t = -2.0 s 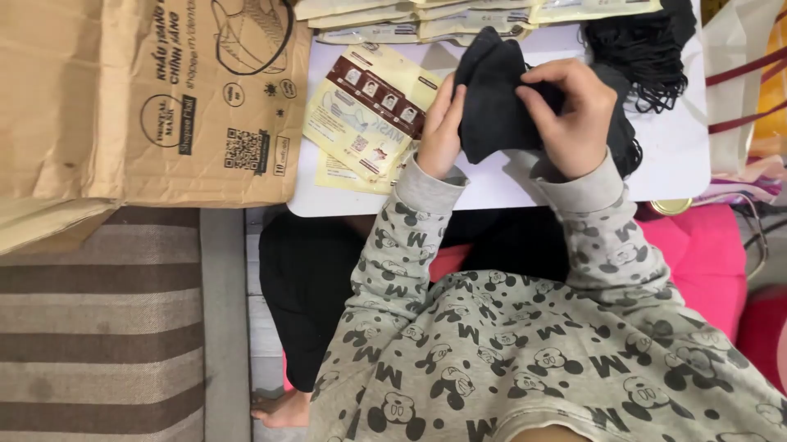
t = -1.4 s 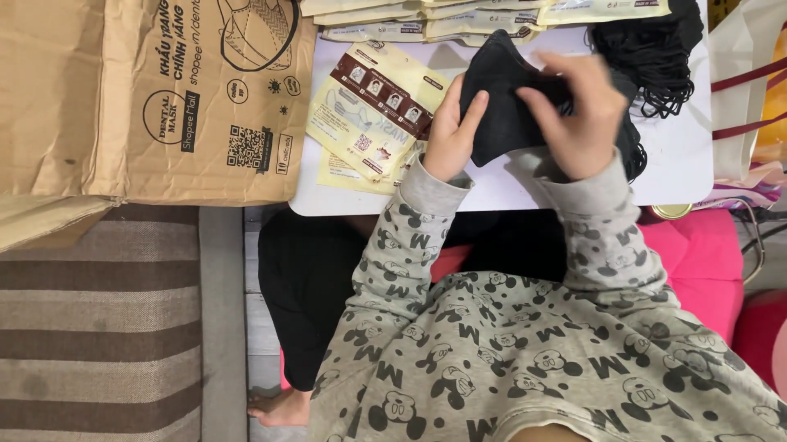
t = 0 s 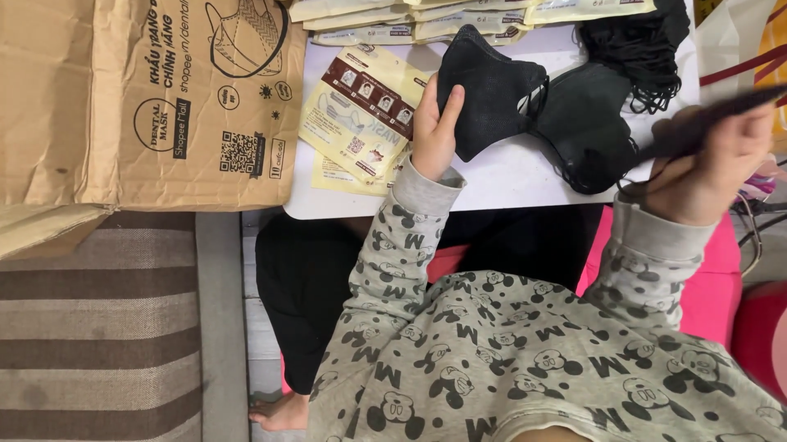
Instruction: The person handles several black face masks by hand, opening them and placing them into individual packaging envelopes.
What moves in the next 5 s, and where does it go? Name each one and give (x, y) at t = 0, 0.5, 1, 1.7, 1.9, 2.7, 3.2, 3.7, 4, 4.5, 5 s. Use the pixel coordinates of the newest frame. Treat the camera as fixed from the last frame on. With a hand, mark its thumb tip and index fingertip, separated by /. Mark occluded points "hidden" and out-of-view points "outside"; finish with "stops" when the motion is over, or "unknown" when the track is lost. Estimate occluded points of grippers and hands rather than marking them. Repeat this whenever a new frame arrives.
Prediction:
stack of black face masks: (489, 93) (474, 78) (485, 95) (488, 91) (487, 92) (488, 93) (476, 79) (486, 94) stops
black face mask: (707, 123) (490, 101) (487, 97) (488, 91) (488, 93) (489, 93) hidden hidden hidden hidden hidden
black face mask: (588, 120) (588, 120) (588, 120) (585, 119) (585, 121) (727, 157) (489, 95) stops
right hand: (724, 114)/(729, 108) (506, 75)/(515, 69) (500, 75)/(506, 70) (593, 126)/(624, 111) (590, 124)/(622, 113) (775, 150)/(742, 99) (511, 73)/(516, 64) (513, 71)/(525, 66) (629, 96)/(645, 85) (588, 113)/(620, 101) (634, 102)/(648, 108)

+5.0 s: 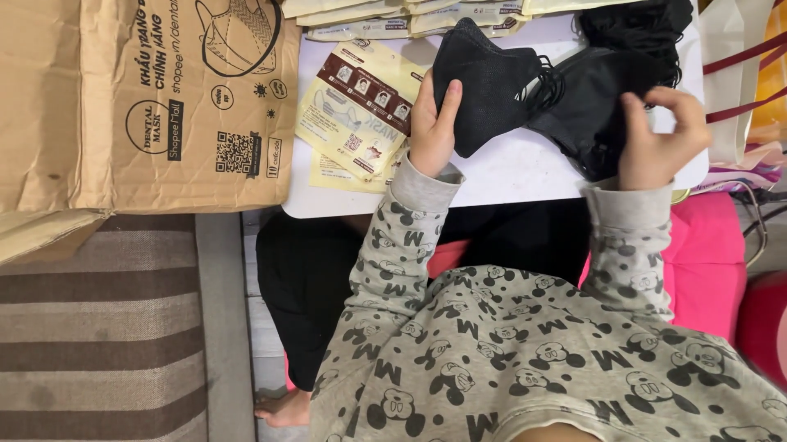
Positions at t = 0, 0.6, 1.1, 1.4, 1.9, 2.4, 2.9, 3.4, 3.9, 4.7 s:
stack of black face masks: (483, 86) (467, 81) (473, 82) (475, 84) (481, 84) (483, 85) (468, 78) (468, 80) (483, 85) (484, 84)
black face mask: (593, 101) (515, 101) (462, 91) (468, 87) (474, 83) (482, 85) hidden hidden hidden hidden
black face mask: hidden hidden (592, 98) (592, 98) (580, 100) (590, 104) (519, 111) (474, 94) (482, 88) (485, 86)
left hand: (454, 81)/(454, 55) (440, 81)/(438, 61) (433, 80)/(442, 60) (455, 82)/(455, 56) (456, 84)/(449, 57) (457, 84)/(447, 58) (448, 81)/(451, 59) (416, 85)/(450, 55) (457, 84)/(451, 58) (458, 83)/(449, 58)
right hand: (633, 92)/(647, 99) (543, 71)/(558, 59) (487, 64)/(499, 58) (486, 64)/(498, 60) (586, 104)/(622, 92) (633, 98)/(647, 104) (546, 90)/(567, 77) (492, 72)/(505, 60) (564, 68)/(576, 45) (604, 99)/(629, 100)

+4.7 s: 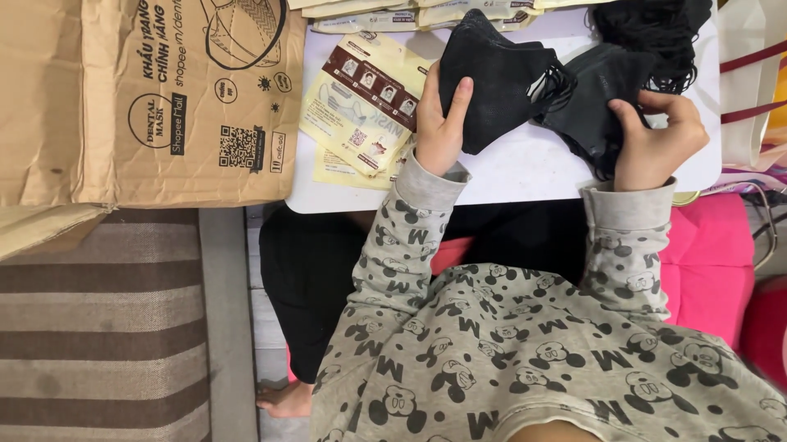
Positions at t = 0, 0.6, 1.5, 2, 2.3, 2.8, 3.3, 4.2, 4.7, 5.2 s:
black face mask: (593, 98) (647, 133) (486, 91) (484, 78) (485, 78) (484, 79) (482, 79) hidden hidden hidden
black face mask: hidden (594, 94) (594, 94) (594, 94) (591, 94) (598, 93) (575, 106) (479, 87) (478, 80) (480, 79)
left hand: (464, 79)/(456, 53) (464, 81)/(458, 55) (473, 86)/(467, 54) (455, 77)/(444, 49) (456, 76)/(445, 49) (456, 76)/(445, 49) (453, 76)/(443, 49) (466, 82)/(463, 51) (456, 79)/(443, 50) (452, 76)/(441, 48)
right hand: (615, 97)/(641, 99) (675, 87)/(674, 112) (503, 58)/(510, 57) (626, 86)/(647, 82) (597, 100)/(634, 90) (632, 89)/(642, 92) (615, 85)/(619, 88) (502, 57)/(503, 50) (612, 83)/(629, 76) (581, 102)/(604, 92)

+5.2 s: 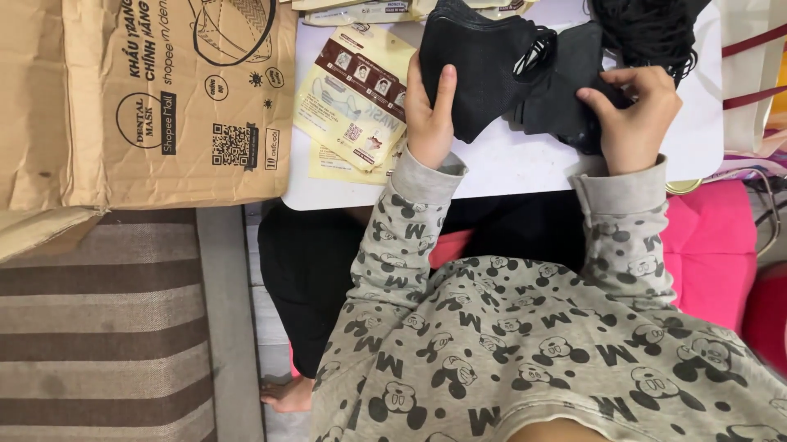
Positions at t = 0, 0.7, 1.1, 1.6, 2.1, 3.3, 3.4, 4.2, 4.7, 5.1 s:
stack of black face masks: (473, 68) (475, 68) (468, 62) (481, 70) (457, 62) (470, 61) (470, 60) (469, 65) stops
black face mask: (563, 86) (703, 96) (475, 79) (465, 73) (448, 66) hidden hidden hidden hidden hidden
black face mask: hidden (563, 90) (563, 90) (558, 86) (554, 83) (483, 77) (480, 77) (469, 69) stops
black face mask: hidden hidden hidden hidden hidden hidden hidden (551, 87) (555, 91) (707, 96)
left hand: (447, 67)/(435, 38) (447, 69)/(434, 43) (451, 71)/(450, 39) (457, 71)/(447, 41) (431, 65)/(415, 38) (436, 67)/(444, 38) (424, 70)/(447, 36) (444, 66)/(431, 37) stops
right hand: (580, 90)/(604, 79) (744, 80)/(760, 34) (509, 51)/(514, 47) (532, 49)/(538, 40) (556, 85)/(590, 62) (485, 52)/(507, 37) (484, 51)/(504, 36) (553, 86)/(585, 57) (580, 74)/(601, 75) (769, 64)/(755, 64)

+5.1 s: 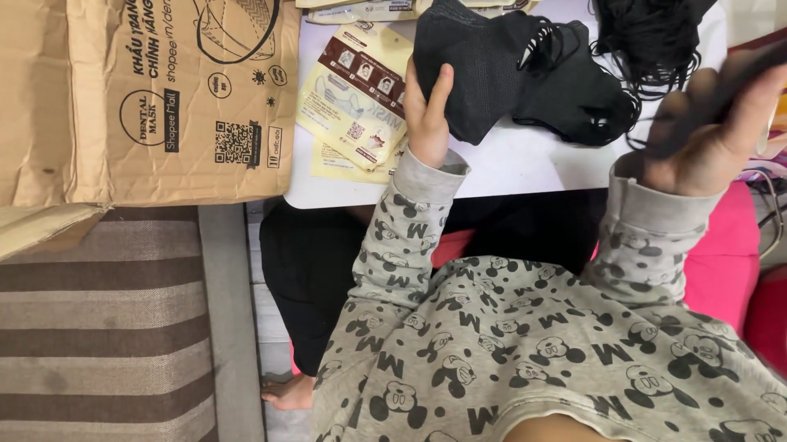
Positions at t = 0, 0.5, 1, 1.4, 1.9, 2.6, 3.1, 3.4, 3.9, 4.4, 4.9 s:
black face mask: (713, 98) (478, 79) (482, 76) (468, 71) (470, 69) hidden hidden hidden hidden hidden hidden
black face mask: (568, 88) (568, 88) (568, 88) (568, 88) (564, 82) (540, 98) (477, 79) (475, 72) (471, 73) (473, 75) hidden
black face mask: hidden hidden hidden hidden hidden hidden hidden (564, 83) (561, 83) (687, 83) (478, 80)
left hand: (445, 68)/(435, 41) (429, 69)/(444, 36) (466, 72)/(453, 42) (447, 66)/(429, 39) (448, 66)/(431, 38) (453, 66)/(447, 38) (458, 69)/(455, 36) (456, 67)/(440, 37) (449, 64)/(436, 36) (451, 65)/(439, 37) (429, 68)/(447, 37)
right hand: (776, 66)/(762, 66) (491, 39)/(504, 38) (513, 38)/(529, 34) (575, 69)/(600, 53) (587, 68)/(606, 70) (558, 59)/(583, 38) (491, 48)/(500, 38) (638, 9)/outside (566, 71)/(603, 48) (744, 77)/(712, 44) (482, 54)/(490, 40)

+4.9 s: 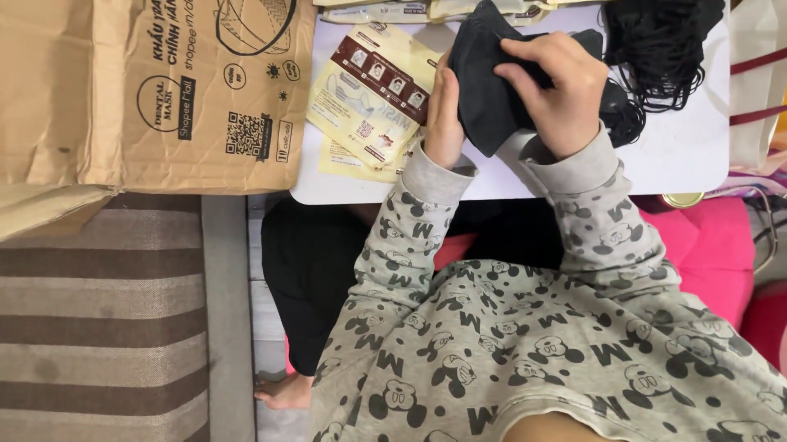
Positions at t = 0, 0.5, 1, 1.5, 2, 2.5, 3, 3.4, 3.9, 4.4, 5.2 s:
stack of black face masks: (482, 68) (490, 73) (485, 71) (482, 72) (487, 69) (508, 70) (513, 71) (515, 63) (508, 176) (625, 142) (631, 192)
black face mask: (576, 96) (576, 96) (574, 89) (664, 67) (500, 85) hidden hidden hidden hidden hidden hidden
yellow mask packaging envelope: (371, 91) (371, 91) (371, 91) (371, 91) (371, 91) (371, 91) (371, 91) (371, 91) (371, 91) (376, 89) (403, 93)
left hand: (443, 70)/(461, 41) (466, 69)/(452, 43) (460, 67)/(448, 40) (458, 68)/(445, 40) (463, 75)/(460, 46) (496, 85)/(493, 53) (497, 86)/(494, 54) (492, 81)/(493, 48) (498, 196)/(501, 136) (395, 110)/(391, 82) (401, 155)/(420, 117)
right hand: (497, 59)/(506, 45) (633, 29)/(642, 10) (584, 82)/(620, 46) (723, 64)/(742, 69) (509, 55)/(521, 48) (510, 88)/(518, 32) (514, 90)/(518, 25) (515, 78)/(520, 30) (502, 202)/(497, 166) (632, 150)/(605, 134) (645, 214)/(603, 181)

